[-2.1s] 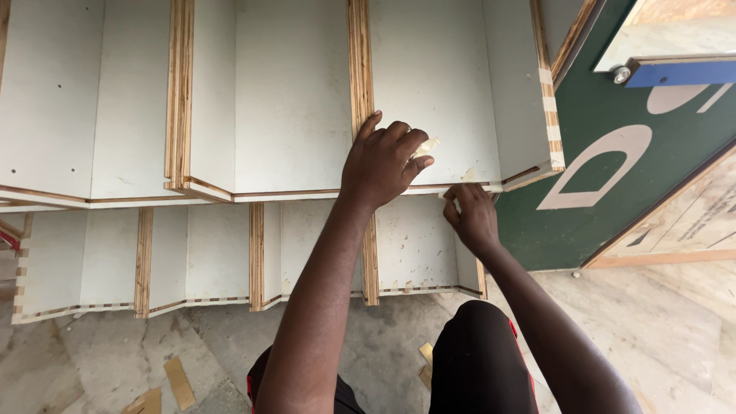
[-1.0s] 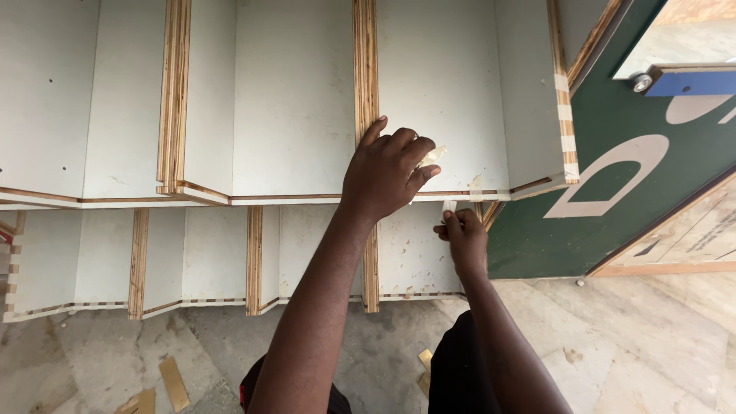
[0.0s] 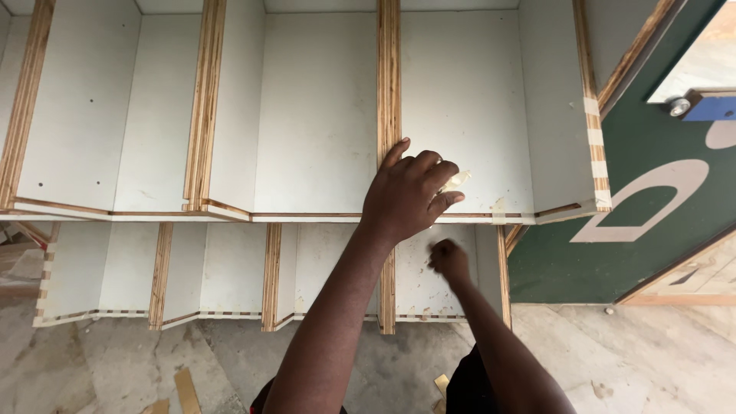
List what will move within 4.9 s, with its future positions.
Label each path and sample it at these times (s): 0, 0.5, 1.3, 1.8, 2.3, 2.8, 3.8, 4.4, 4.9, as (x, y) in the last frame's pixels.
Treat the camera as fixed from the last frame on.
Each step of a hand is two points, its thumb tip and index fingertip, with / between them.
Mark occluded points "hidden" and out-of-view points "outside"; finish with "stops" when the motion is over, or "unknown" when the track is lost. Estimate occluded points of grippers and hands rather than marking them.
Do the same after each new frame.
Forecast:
strip of masking tape: (499, 212) hidden hidden hidden hidden hidden (499, 223) (489, 227) (472, 221)
left hand: (462, 197)/(452, 169) (456, 217)/(457, 172) (446, 196)/(453, 171) (446, 197)/(453, 172) (446, 197)/(452, 172) (444, 197)/(452, 173) (445, 203)/(451, 177) stops
right hand: (433, 243)/(435, 251) (454, 194)/(451, 195) (511, 194)/(509, 190) (512, 196)/(510, 196) (498, 213)/(508, 190) (505, 222)/(509, 223) (496, 233)/(493, 221) (505, 218)/(499, 209) (480, 220)/(473, 217)

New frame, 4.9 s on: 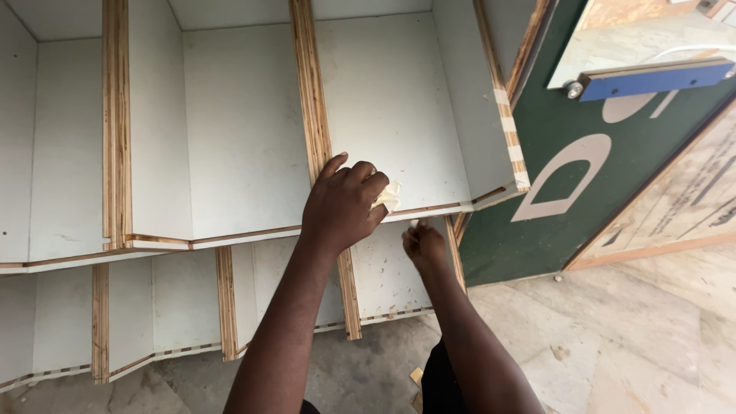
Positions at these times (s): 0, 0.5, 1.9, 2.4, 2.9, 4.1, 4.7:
crumpled wad of masking tape: (388, 197) (416, 228) (408, 207) (411, 206) (409, 207) (409, 209) (434, 213)
strip of masking tape: (466, 206) (466, 206) hidden hidden (466, 228) (405, 244) hidden
left hand: (382, 209)/(382, 183) (423, 247)/(422, 208) (413, 216)/(404, 195) (417, 216)/(404, 197) (417, 218)/(404, 199) (422, 223)/(404, 198) (448, 234)/(440, 179)
right hand: (424, 223)/(417, 222) (440, 199)/(409, 197) (456, 204)/(458, 199) (459, 217)/(463, 216) (476, 243)/(480, 244) (412, 246)/(411, 246) (448, 222)/(438, 227)

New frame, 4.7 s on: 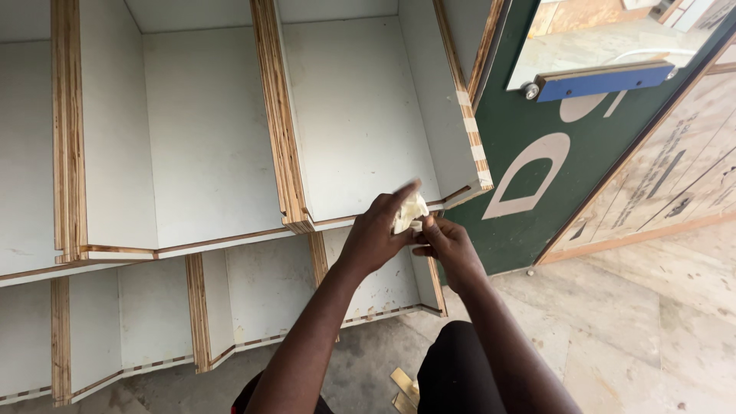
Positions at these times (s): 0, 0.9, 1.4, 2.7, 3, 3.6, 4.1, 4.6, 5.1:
crumpled wad of masking tape: (408, 213) (372, 188) (373, 187) (371, 190) (371, 191) (422, 225) (396, 181) (391, 192) (390, 195)
strip of masking tape: (463, 99) (457, 98) (454, 98) (475, 106) (492, 124) hidden hidden hidden hidden
left hand: (422, 233)/(413, 179) (385, 194)/(374, 169) (384, 195)/(373, 171) (384, 199)/(373, 174) (384, 201)/(374, 175) (436, 237)/(427, 207) (410, 192)/(403, 176) (405, 199)/(396, 183) (405, 202)/(397, 185)
right hand: (422, 221)/(413, 226) (449, 98)/(455, 95) (450, 76)/(441, 76) (483, 107)/(479, 106) (503, 126)/(501, 121) (440, 232)/(434, 227) (502, 115)/(489, 121) (476, 116)/(468, 125) (472, 120)/(467, 123)

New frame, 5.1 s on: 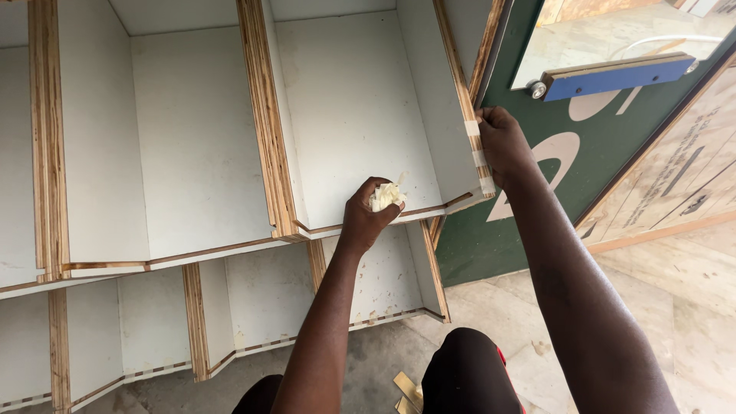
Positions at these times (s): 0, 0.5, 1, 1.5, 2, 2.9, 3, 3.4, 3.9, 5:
crumpled wad of masking tape: (386, 197) (385, 196) (387, 195) (384, 195) (383, 194) (469, 149) (466, 152) (458, 152) (477, 152) (473, 131)
strip of masking tape: (471, 128) (471, 128) hidden hidden hidden (494, 139) (493, 140) (493, 143) (510, 133) hidden
left hand: (402, 204)/(394, 186) (401, 205)/(393, 187) (401, 204)/(393, 186) (399, 204)/(392, 185) (399, 203)/(391, 183) (468, 168)/(487, 128) (466, 171)/(480, 136) (460, 171)/(470, 143) (486, 174)/(491, 128) (488, 148)/(469, 124)
right hand: (474, 115)/(469, 119) (476, 128)/(469, 129) (450, 122)/(451, 121) (455, 118)/(457, 118) (460, 117)/(455, 117) (488, 127)/(484, 130) (490, 126)/(485, 131) (501, 140)/(494, 144) (501, 136)/(511, 134) (482, 162)/(476, 157)

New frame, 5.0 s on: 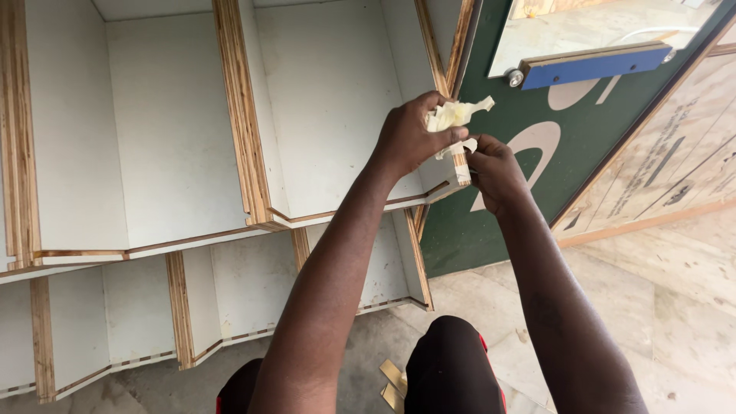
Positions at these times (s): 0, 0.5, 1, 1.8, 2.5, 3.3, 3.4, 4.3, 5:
crumpled wad of masking tape: (452, 116) (451, 118) (447, 118) (445, 118) (445, 117) (413, 115) (405, 124) (386, 179) (421, 184)
strip of masking tape: (462, 146) (464, 146) (460, 147) (458, 147) (458, 147) (432, 180) (418, 187) hidden hidden
left hand: (467, 134)/(449, 109) (467, 138)/(450, 102) (464, 137)/(450, 101) (464, 137)/(452, 100) (462, 137)/(451, 103) (436, 122)/(420, 110) (430, 127)/(412, 117) (378, 165)/(377, 145) (438, 184)/(447, 165)
right hand: (464, 150)/(459, 144) (467, 148)/(460, 138) (465, 149)/(460, 139) (468, 146)/(462, 142) (509, 131)/(498, 131) (465, 140)/(473, 147) (461, 140)/(470, 149) (406, 204)/(419, 201) (444, 187)/(468, 115)

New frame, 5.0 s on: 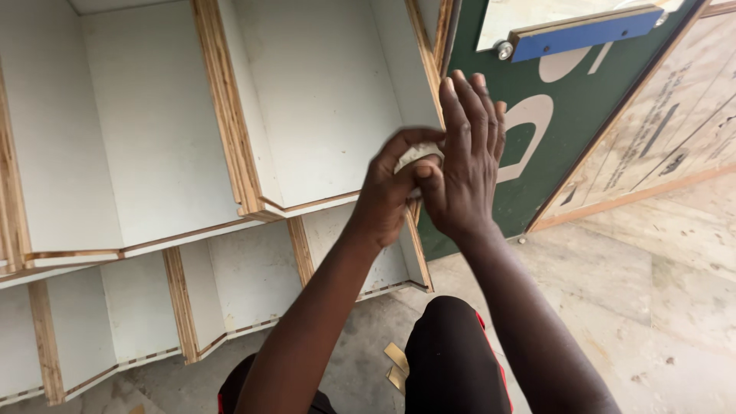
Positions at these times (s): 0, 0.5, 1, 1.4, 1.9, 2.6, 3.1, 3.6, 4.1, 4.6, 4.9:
crumpled wad of masking tape: (419, 158) (446, 116) (441, 125) (440, 127) (437, 128) (436, 130) (435, 130) hidden hidden hidden hidden
left hand: (435, 156)/(442, 138) (449, 122)/(451, 95) (433, 138)/(444, 106) (434, 141)/(443, 105) (432, 140)/(444, 104) (429, 144)/(442, 102) (429, 143)/(441, 102) (429, 141)/(441, 101) (426, 141)/(438, 102) (430, 134)/(445, 97) (422, 136)/(440, 98)
right hand: (442, 158)/(462, 85) (456, 161)/(446, 157) (460, 147)/(449, 149) (460, 145)/(449, 150) (460, 145)/(452, 149) (479, 151)/(470, 155) (466, 151)/(458, 152) (470, 157)/(464, 163) (466, 156)/(466, 154) (531, 170)/(528, 180) (453, 164)/(465, 146)

